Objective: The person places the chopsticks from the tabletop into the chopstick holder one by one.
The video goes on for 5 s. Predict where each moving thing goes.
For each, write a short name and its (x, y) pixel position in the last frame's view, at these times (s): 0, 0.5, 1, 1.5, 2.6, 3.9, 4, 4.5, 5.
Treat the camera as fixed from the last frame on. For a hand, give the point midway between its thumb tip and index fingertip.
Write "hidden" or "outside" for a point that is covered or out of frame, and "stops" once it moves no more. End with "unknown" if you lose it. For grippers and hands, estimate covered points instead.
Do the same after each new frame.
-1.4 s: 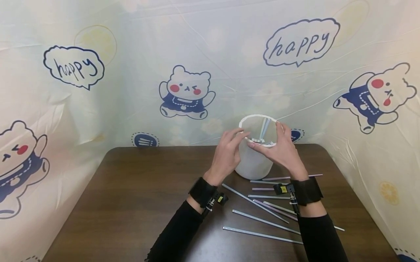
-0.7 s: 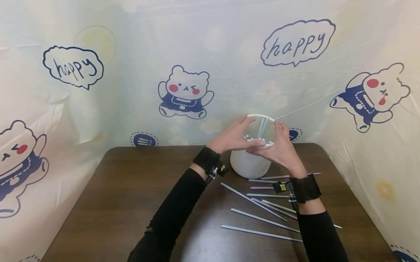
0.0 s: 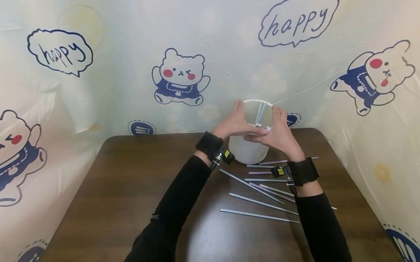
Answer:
purple chopstick: (285, 161) (285, 161) (285, 161) (297, 159) (304, 152) (285, 84) (281, 89) (276, 105) (272, 112)
right hand: (260, 120) (273, 135) (267, 163) (264, 164) (274, 160) (299, 55) (293, 61) (286, 84) (281, 98)

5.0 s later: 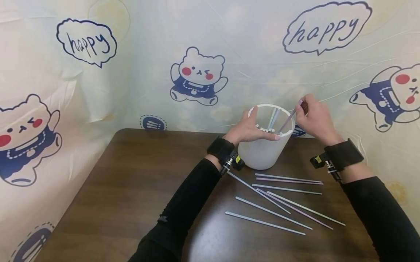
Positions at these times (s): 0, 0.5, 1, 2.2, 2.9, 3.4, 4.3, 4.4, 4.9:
blue chopstick: (288, 178) (288, 178) (288, 178) (288, 178) (296, 179) (292, 178) (296, 164) (301, 162) (299, 117)
right hand: (299, 105) (292, 115) (297, 113) (262, 179) (259, 180) (260, 178) (264, 171) (265, 166) (310, 117)

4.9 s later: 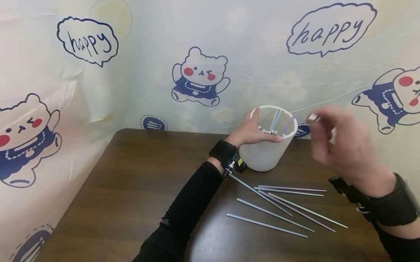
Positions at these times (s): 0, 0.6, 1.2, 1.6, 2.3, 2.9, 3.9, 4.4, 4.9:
blue chopstick: (311, 120) (317, 92) (300, 103) (291, 113) (284, 119) (281, 123) stops
right hand: (316, 119) (342, 63) (320, 74) (307, 85) (297, 102) (291, 110) (260, 174) (265, 187) (264, 186)

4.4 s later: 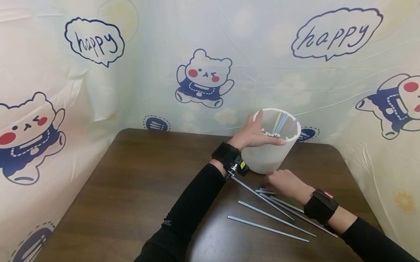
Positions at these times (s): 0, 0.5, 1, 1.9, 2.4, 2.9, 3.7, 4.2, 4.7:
purple chopstick: (266, 189) (295, 192) (294, 179) (252, 177) (313, 131) (299, 116) (288, 104) (280, 112) (278, 117)
right hand: (267, 189) (266, 188) (265, 182) (262, 179) (318, 115) unknown

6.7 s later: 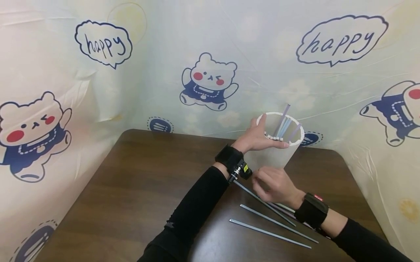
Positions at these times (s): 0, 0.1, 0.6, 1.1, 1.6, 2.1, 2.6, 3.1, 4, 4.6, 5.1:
blue chopstick: (264, 203) (264, 203) (246, 189) (241, 187) (235, 184) (236, 199) (292, 140) (340, 89) (291, 108) (288, 119) (288, 124)
right hand: (254, 180) (251, 182) (237, 183) (236, 182) (236, 188) (238, 201) (291, 145) (354, 63) (301, 90) (294, 105) (295, 115)

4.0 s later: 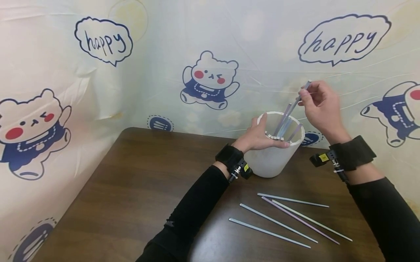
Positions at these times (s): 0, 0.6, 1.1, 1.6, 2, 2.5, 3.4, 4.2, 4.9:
blue chopstick: (293, 108) (289, 118) (290, 123) (288, 126) stops
blue chopstick: (293, 200) (293, 200) (293, 200) (293, 200) (293, 200) (293, 200) (260, 194) (298, 193) (265, 176)
right hand: (302, 90) (296, 105) (296, 114) (292, 122) (296, 119) (303, 129) (262, 195) (261, 191) (268, 179)

